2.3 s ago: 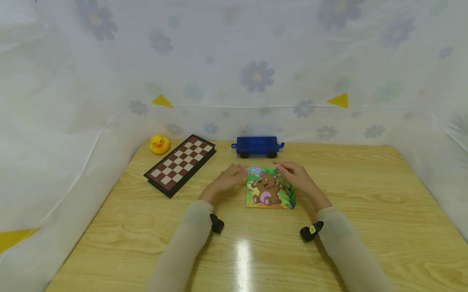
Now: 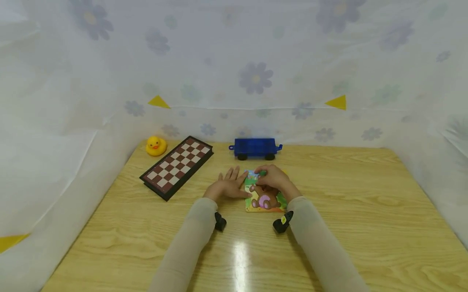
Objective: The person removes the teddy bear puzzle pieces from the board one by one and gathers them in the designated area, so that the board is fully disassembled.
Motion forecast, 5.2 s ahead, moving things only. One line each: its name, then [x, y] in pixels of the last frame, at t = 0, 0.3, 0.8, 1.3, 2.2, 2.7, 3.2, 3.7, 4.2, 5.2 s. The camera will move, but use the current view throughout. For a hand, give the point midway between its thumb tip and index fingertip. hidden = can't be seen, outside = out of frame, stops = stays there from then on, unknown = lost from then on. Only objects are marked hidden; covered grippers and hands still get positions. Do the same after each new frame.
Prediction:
blue and green corner puzzle piece: [253, 176] [253, 175] [253, 175] [253, 175] [255, 176] [267, 175] [291, 171] [302, 168] stops
right hand: [257, 177] [257, 177] [259, 173] [259, 174] [262, 172] [274, 168] [297, 166] [309, 163] stops

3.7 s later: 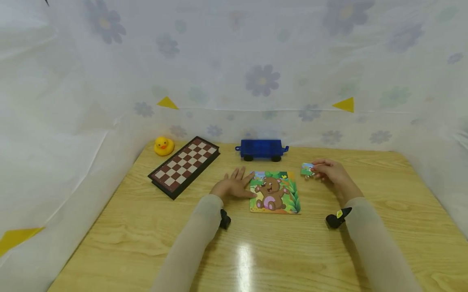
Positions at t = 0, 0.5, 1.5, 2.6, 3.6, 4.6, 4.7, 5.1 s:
right hand: [315, 164] [317, 165] [319, 163] [288, 170] [276, 175] [274, 178] stops

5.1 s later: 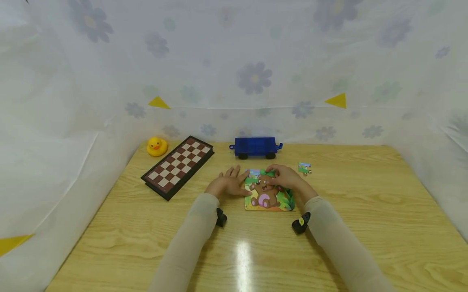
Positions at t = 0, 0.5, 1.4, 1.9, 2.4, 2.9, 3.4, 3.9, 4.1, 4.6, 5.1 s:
bear head puzzle piece: [267, 175] [267, 175] [267, 175] [267, 175] [268, 174] [276, 167] [299, 166] [319, 166] stops
right hand: [268, 178] [268, 177] [271, 175] [271, 173] [273, 171] [283, 165] [306, 161] [324, 162] stops

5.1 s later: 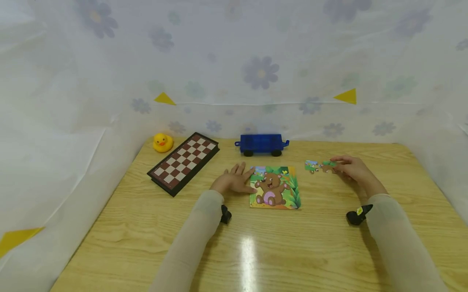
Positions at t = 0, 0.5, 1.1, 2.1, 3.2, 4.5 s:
right hand: [334, 162] [338, 159] [337, 159] [314, 165] [293, 171] [288, 176]

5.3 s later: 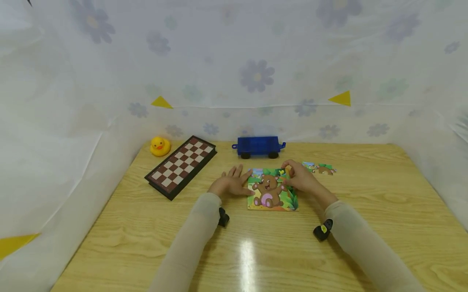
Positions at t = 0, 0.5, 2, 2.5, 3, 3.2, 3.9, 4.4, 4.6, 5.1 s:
green and yellow corner puzzle piece: [284, 174] [284, 173] [292, 173] [316, 169] [338, 167] [343, 169] stops
right hand: [284, 176] [286, 173] [298, 168] [321, 164] [344, 163] [348, 162] [349, 165] [351, 164] [349, 163] [340, 163]

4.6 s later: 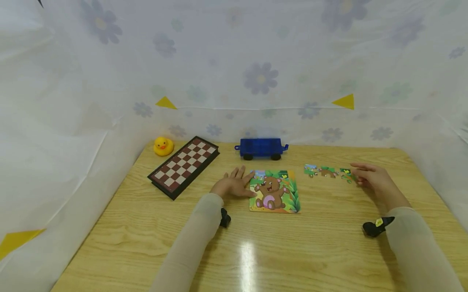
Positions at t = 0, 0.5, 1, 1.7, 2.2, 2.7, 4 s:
right hand: [352, 166] [342, 166] [318, 168] [284, 177] [272, 183] [268, 185] [268, 182]

